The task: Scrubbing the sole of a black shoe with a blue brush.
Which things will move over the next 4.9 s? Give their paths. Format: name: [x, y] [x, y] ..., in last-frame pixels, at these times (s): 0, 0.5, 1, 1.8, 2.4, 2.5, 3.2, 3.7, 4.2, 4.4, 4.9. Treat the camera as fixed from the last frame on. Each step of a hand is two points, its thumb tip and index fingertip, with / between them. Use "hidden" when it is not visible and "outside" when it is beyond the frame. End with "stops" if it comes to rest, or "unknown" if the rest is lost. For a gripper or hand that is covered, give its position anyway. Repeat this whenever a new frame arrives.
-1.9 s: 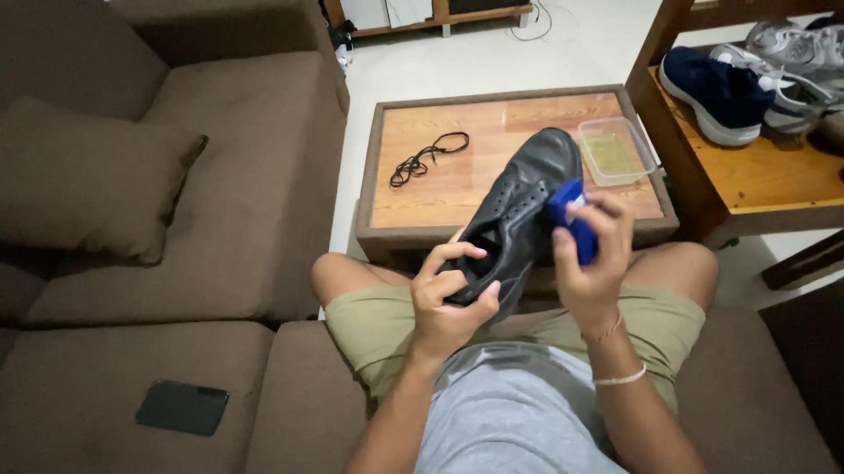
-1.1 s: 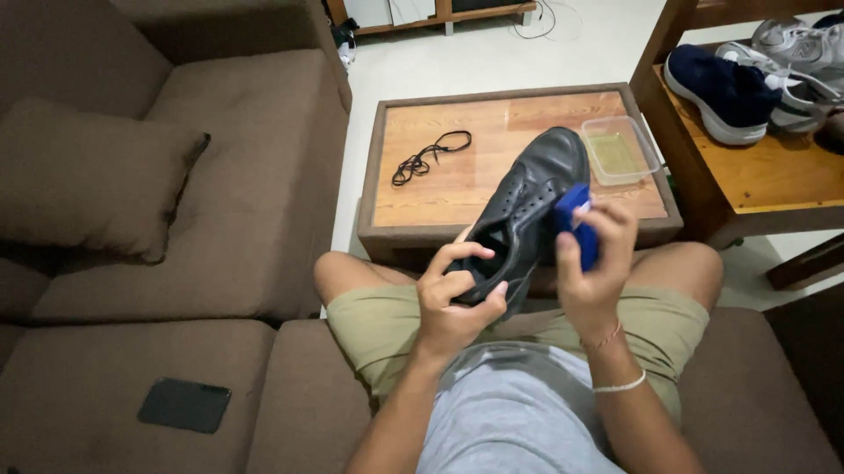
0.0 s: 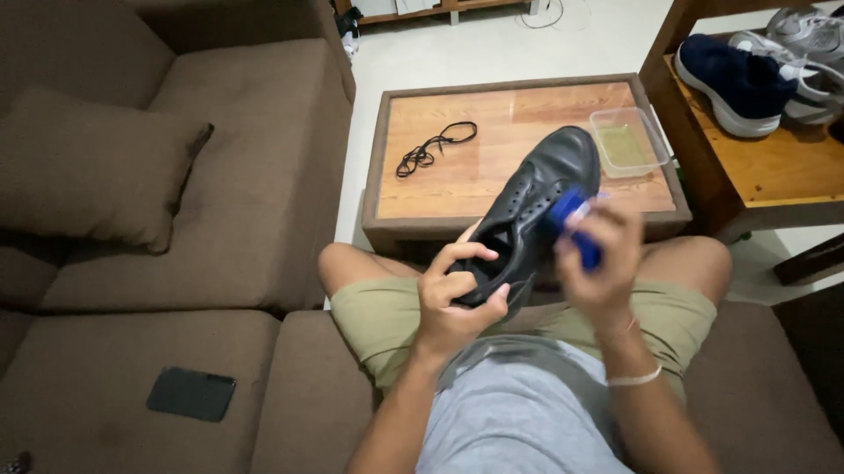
black leather shoe: [530, 212] [527, 212] [528, 217] [528, 234] [535, 230] [528, 223] [530, 229] [531, 217] [525, 215] [528, 211] [489, 184]
blue shoe brush: [575, 226] [563, 240] [610, 187] [575, 200] [610, 193] [564, 230] [600, 176] [591, 217] [598, 208] [549, 261] [528, 271]
left hand: [505, 285]/[482, 300] [494, 286]/[467, 306] [496, 288]/[469, 308] [515, 304]/[482, 317] [515, 304]/[484, 317] [515, 298]/[484, 315] [515, 303]/[483, 319] [512, 294]/[483, 307] [494, 291]/[471, 307] [496, 287]/[472, 305] [483, 232]/[474, 261]
right hand: [562, 238]/[573, 223] [549, 255]/[558, 235] [597, 195]/[608, 177] [560, 214]/[559, 193] [590, 203]/[596, 183] [549, 243]/[549, 222] [585, 187]/[588, 164] [579, 228]/[587, 209] [587, 218]/[600, 197] [531, 280]/[542, 262] [518, 287]/[524, 265]

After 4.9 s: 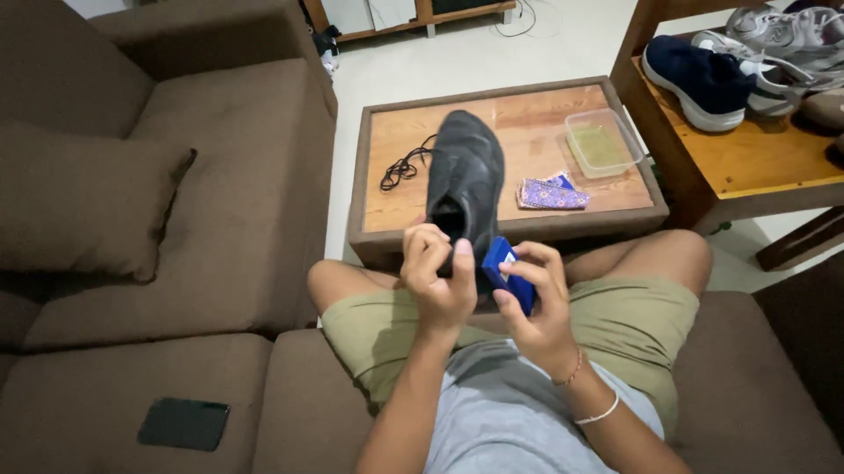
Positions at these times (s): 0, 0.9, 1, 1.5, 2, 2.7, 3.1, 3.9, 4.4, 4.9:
black leather shoe: [464, 191] [502, 188] [495, 197] [467, 190] [449, 197] [448, 206] [441, 217] [435, 216] [444, 220] [422, 219]
blue shoe brush: [508, 273] [537, 208] [543, 219] [513, 220] [515, 236] [512, 239] [504, 209] [507, 197] stops
left hand: [462, 237]/[456, 267] [513, 213]/[510, 201] [497, 216]/[490, 209] [451, 181]/[448, 179] [398, 187]/[400, 186] [391, 208]/[397, 209] [398, 208]/[392, 209] [410, 218]/[402, 225] [428, 216]/[413, 228] [413, 217]/[383, 222]
right hand: [500, 289]/[505, 267] [504, 222]/[505, 211] [507, 231]/[516, 221] [494, 234]/[492, 215] [499, 245]/[498, 226] [497, 247]/[491, 232] [506, 212]/[502, 199] [557, 239]/[550, 224] unknown

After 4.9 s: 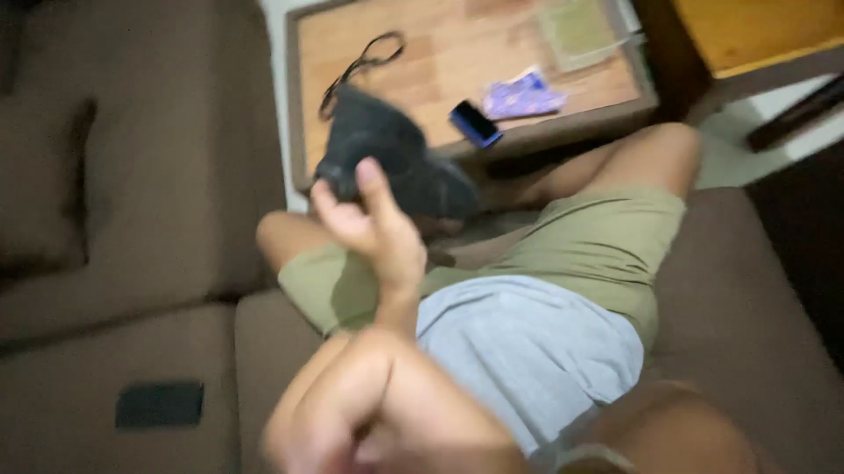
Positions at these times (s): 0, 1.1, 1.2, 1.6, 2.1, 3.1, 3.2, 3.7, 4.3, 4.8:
black leather shoe: [393, 158] [471, 176] [465, 162] [428, 143] [430, 157] [439, 173] [429, 164] [470, 203] [482, 212] [502, 194]
blue shoe brush: [475, 124] [610, 93] [526, 130] [468, 163] [470, 157] [472, 167] [487, 190] [549, 156] [560, 142] [605, 122]
left hand: [381, 157]/[347, 164] [405, 152]/[415, 138] [411, 147]/[421, 135] [378, 139]/[394, 139] [376, 150]/[388, 142] [394, 154]/[411, 148] [368, 154]/[387, 144] [447, 168]/[444, 193] [432, 258]/[424, 247] [461, 233]/[418, 193]

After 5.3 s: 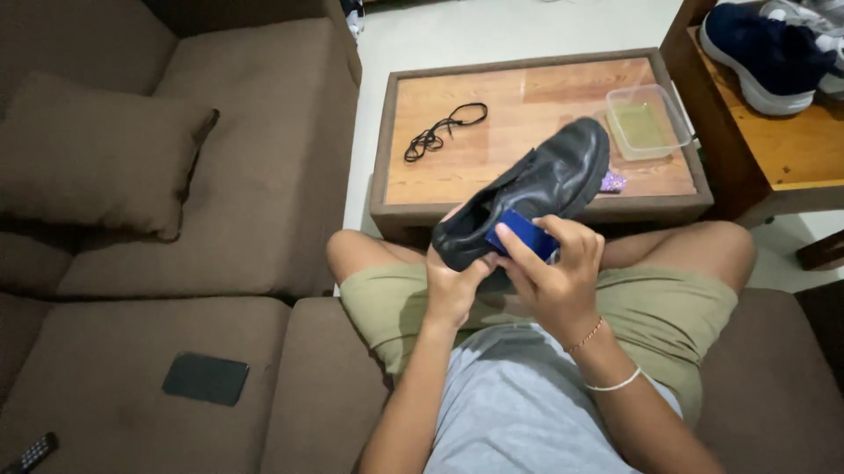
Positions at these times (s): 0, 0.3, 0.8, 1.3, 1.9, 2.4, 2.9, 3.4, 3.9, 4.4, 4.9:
black leather shoe: [524, 196] [522, 208] [513, 203] [534, 201] [535, 215] [531, 220] [534, 223] [528, 211] [526, 209] [515, 208] [521, 214]
blue shoe brush: [522, 237] [618, 178] [578, 205] [534, 258] [596, 206] [612, 183] [639, 176] [583, 236] [587, 238] [544, 269] [558, 266]
left hand: [506, 257]/[468, 209] [499, 265]/[458, 209] [486, 260]/[449, 207] [498, 282]/[459, 216] [511, 292]/[483, 238] [509, 299]/[484, 244] [506, 300]/[474, 243] [502, 291]/[461, 234] [498, 295]/[452, 232] [486, 292]/[436, 227] [488, 300]/[441, 228]
right hand: [500, 256]/[501, 231] [588, 194]/[594, 162] [553, 219]/[555, 196] [529, 267]/[523, 247] [572, 224]/[575, 193] [587, 197]/[593, 161] [611, 190]/[621, 152] [563, 254]/[571, 222] [565, 258]/[575, 227] [533, 285]/[535, 265] [547, 281]/[543, 259]

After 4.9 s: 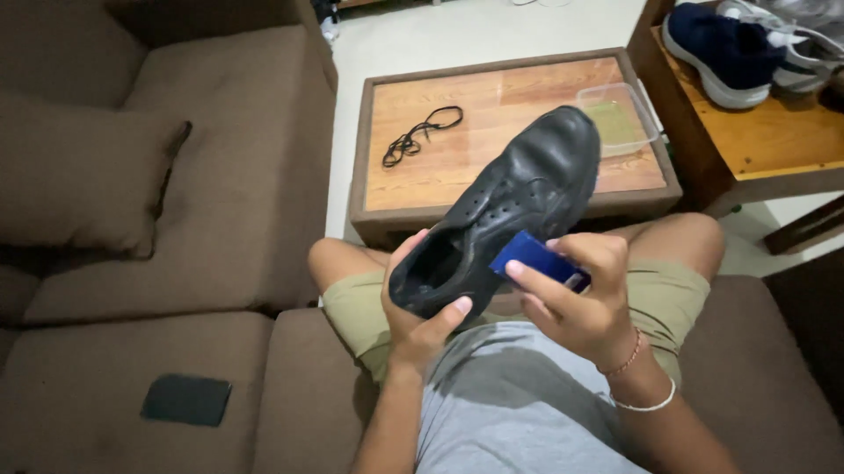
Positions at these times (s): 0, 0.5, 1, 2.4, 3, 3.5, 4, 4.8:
black leather shoe: [500, 213] [503, 223] [488, 215] [514, 238] [519, 235] [502, 229] [492, 222] [475, 219]
blue shoe brush: [538, 263] [566, 252] [571, 222] [575, 189] [607, 151] [595, 187] [566, 216] [558, 207]
left hand: [471, 300]/[421, 230] [474, 303]/[428, 233] [463, 301]/[414, 234] [488, 301]/[502, 286] [486, 306]/[497, 287] [486, 304]/[453, 266] [474, 302]/[431, 255] [455, 296]/[406, 244]
right hand: [529, 279]/[523, 257] [551, 264]/[551, 238] [551, 249]/[555, 225] [551, 209]/[544, 175] [583, 171]/[578, 132] [575, 206]/[579, 168] [549, 232]/[548, 200] [540, 230]/[541, 198]

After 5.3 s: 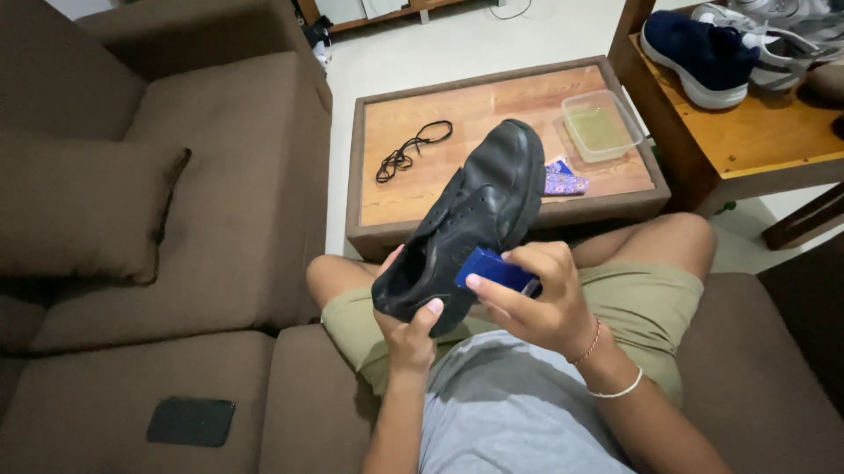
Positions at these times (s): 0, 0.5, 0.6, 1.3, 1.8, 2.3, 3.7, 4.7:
black leather shoe: [466, 226] [469, 225] [462, 228] [468, 229] [474, 235] [485, 243] [499, 264] [499, 246]
blue shoe brush: [498, 275] [504, 264] [544, 220] [505, 261] [567, 208] [589, 180] [513, 231] [572, 184]
left hand: [440, 298]/[398, 249] [443, 300]/[400, 248] [442, 300]/[398, 249] [445, 300]/[403, 248] [445, 310]/[408, 256] [456, 318]/[426, 266] [478, 316]/[491, 302] [468, 306]/[488, 296]
right hand: [494, 291]/[480, 274] [496, 277]/[486, 266] [520, 241]/[519, 215] [498, 278]/[487, 264] [549, 226]/[551, 198] [571, 191]/[577, 157] [511, 255]/[486, 228] [559, 199]/[556, 165]

